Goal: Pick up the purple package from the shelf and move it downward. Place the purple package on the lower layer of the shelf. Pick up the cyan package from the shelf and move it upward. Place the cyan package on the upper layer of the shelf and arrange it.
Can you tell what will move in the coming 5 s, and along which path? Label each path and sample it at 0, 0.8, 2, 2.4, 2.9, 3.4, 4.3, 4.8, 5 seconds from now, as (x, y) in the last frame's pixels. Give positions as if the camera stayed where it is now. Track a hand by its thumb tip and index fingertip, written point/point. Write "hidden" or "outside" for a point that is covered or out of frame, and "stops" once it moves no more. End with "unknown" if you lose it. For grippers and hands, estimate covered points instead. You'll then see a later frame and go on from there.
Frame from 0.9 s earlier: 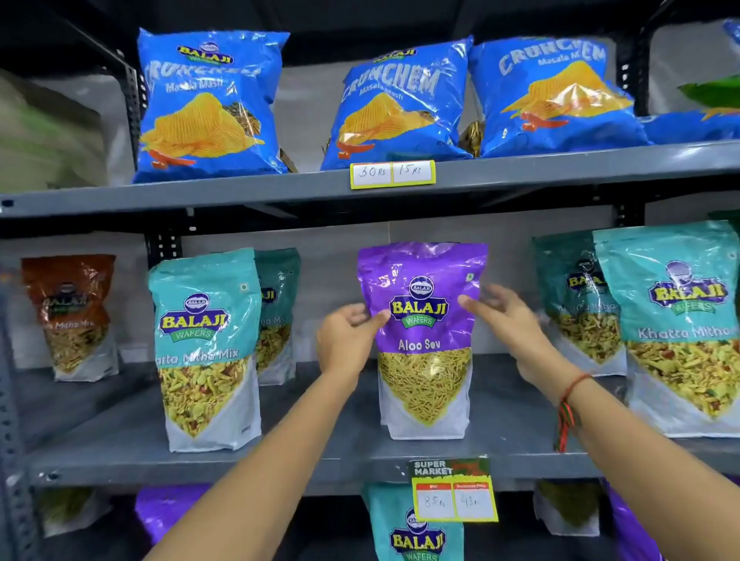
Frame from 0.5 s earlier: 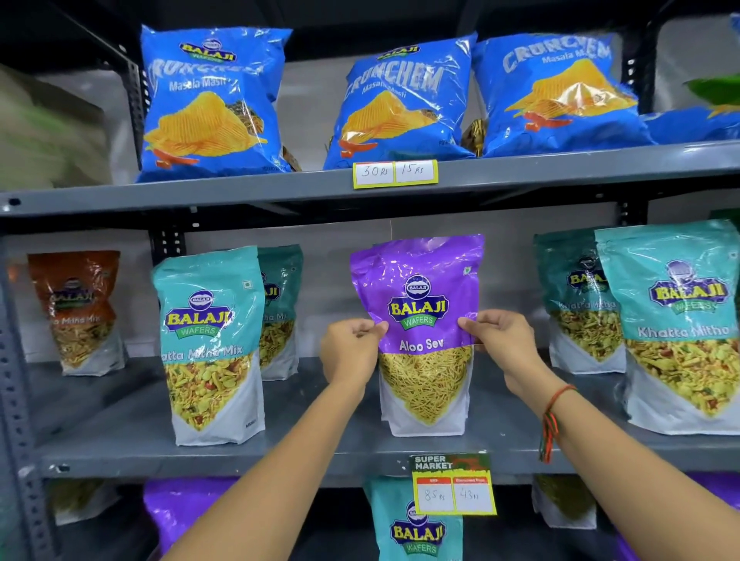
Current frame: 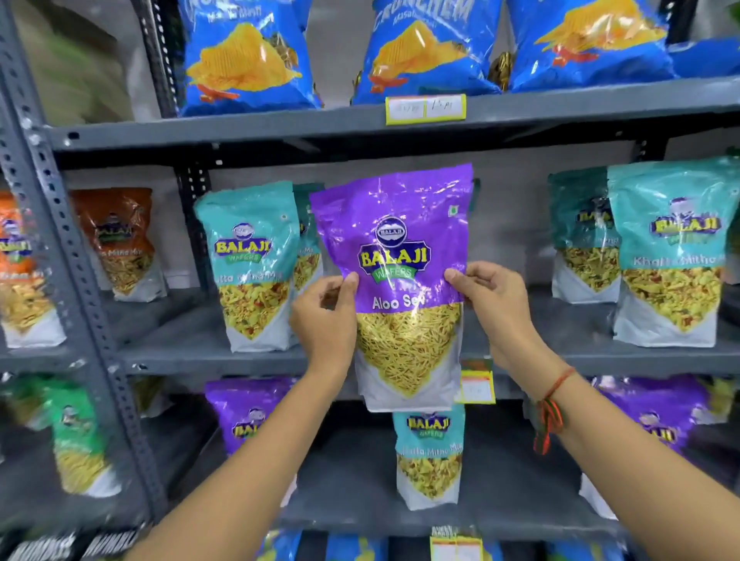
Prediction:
purple Aloo Sev package: (401, 291) (335, 454) (354, 424) stops
cyan Khatta Mitha Mix package: (429, 449) (429, 449) (429, 449) (436, 442) (453, 489) (433, 292) (416, 272) (430, 269) (448, 266)
left hand: (352, 274)/(354, 285) (303, 453)/(305, 467) (408, 436)/(396, 434) (403, 442)/(407, 449) (407, 479)/(410, 485) (375, 275)/(380, 284) (407, 327)/(385, 297) (421, 347)/(407, 314) (438, 340)/(422, 309)
right hand: (446, 272)/(446, 280) (365, 452)/(382, 466) (459, 434)/(463, 427) (466, 441)/(471, 457) (489, 480)/(511, 510) (472, 277)/(479, 294) (432, 332)/(442, 296) (443, 344)/(446, 309) (458, 339)/(460, 302)

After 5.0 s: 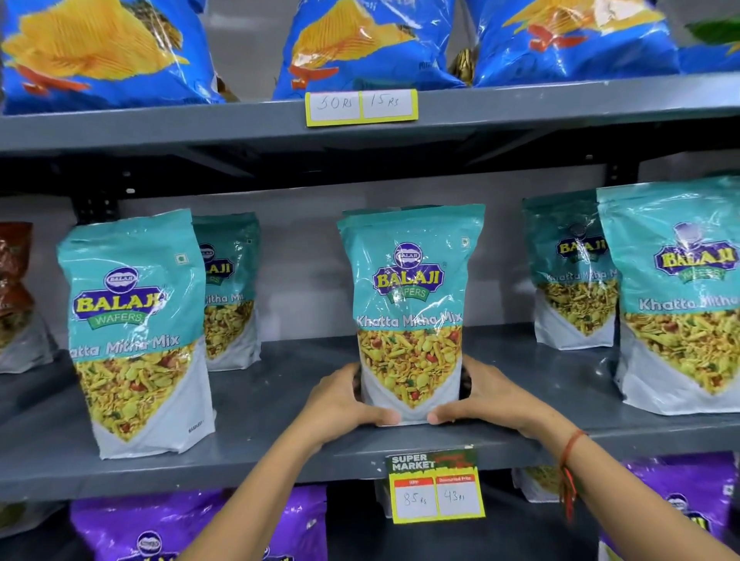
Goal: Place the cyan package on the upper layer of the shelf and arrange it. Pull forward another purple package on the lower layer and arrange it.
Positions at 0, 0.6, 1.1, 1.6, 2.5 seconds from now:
purple Aloo Sev package: (291, 541) (291, 541) (291, 541) outside (405, 555)
left hand: (400, 424)/(380, 374) (366, 409)/(328, 359) outside outside outside
right hand: (427, 422)/(428, 364) (439, 392)/(474, 337) outside/(339, 546) outside outside

